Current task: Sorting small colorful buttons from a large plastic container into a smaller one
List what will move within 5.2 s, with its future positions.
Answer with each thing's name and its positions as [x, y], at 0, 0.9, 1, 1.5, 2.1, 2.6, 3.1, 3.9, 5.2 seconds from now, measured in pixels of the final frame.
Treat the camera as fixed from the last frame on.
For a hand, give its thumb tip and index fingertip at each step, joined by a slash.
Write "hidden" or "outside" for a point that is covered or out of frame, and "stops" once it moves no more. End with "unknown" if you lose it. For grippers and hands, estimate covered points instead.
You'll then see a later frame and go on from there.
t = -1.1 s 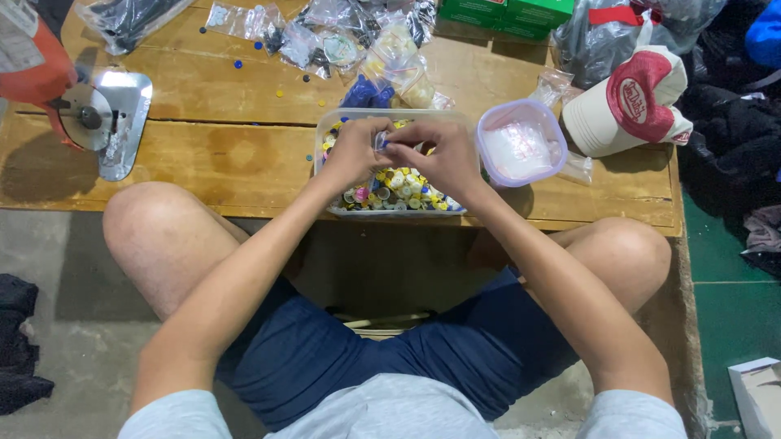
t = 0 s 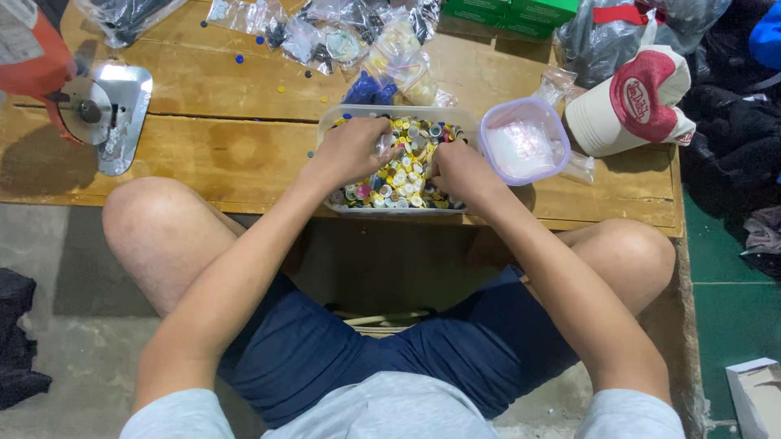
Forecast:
small clear plastic bag: [384, 144] [393, 158] [394, 160] [388, 148] [388, 152] [389, 155] [388, 155] [388, 156] [384, 136]
left hand: [396, 152]/[388, 142] [401, 170]/[402, 158] [404, 175]/[404, 157] [397, 159]/[401, 147] [395, 161]/[396, 148] [395, 163]/[396, 150] [398, 166]/[395, 152] [397, 168]/[397, 152] [404, 147]/[408, 139]
right hand: [436, 181]/[435, 179] [417, 183]/[419, 181] [413, 178]/[416, 177] [419, 160]/[410, 144] [440, 188]/[451, 184] [447, 175]/[453, 181] [448, 187]/[444, 187] [445, 188]/[449, 183] [410, 154]/[412, 145]

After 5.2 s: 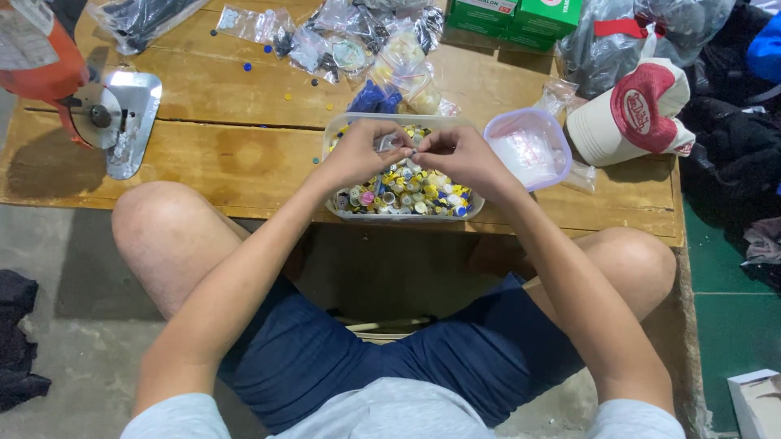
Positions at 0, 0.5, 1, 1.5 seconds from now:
small clear plastic bag: [389, 144] [392, 144] [388, 147] [381, 169]
left hand: [409, 155]/[412, 147] [412, 148]/[415, 141] [397, 149]/[400, 138] [379, 188]/[387, 167]
right hand: [414, 162]/[416, 153] [419, 147]/[411, 138] [442, 133]/[428, 133] [444, 196]/[441, 192]

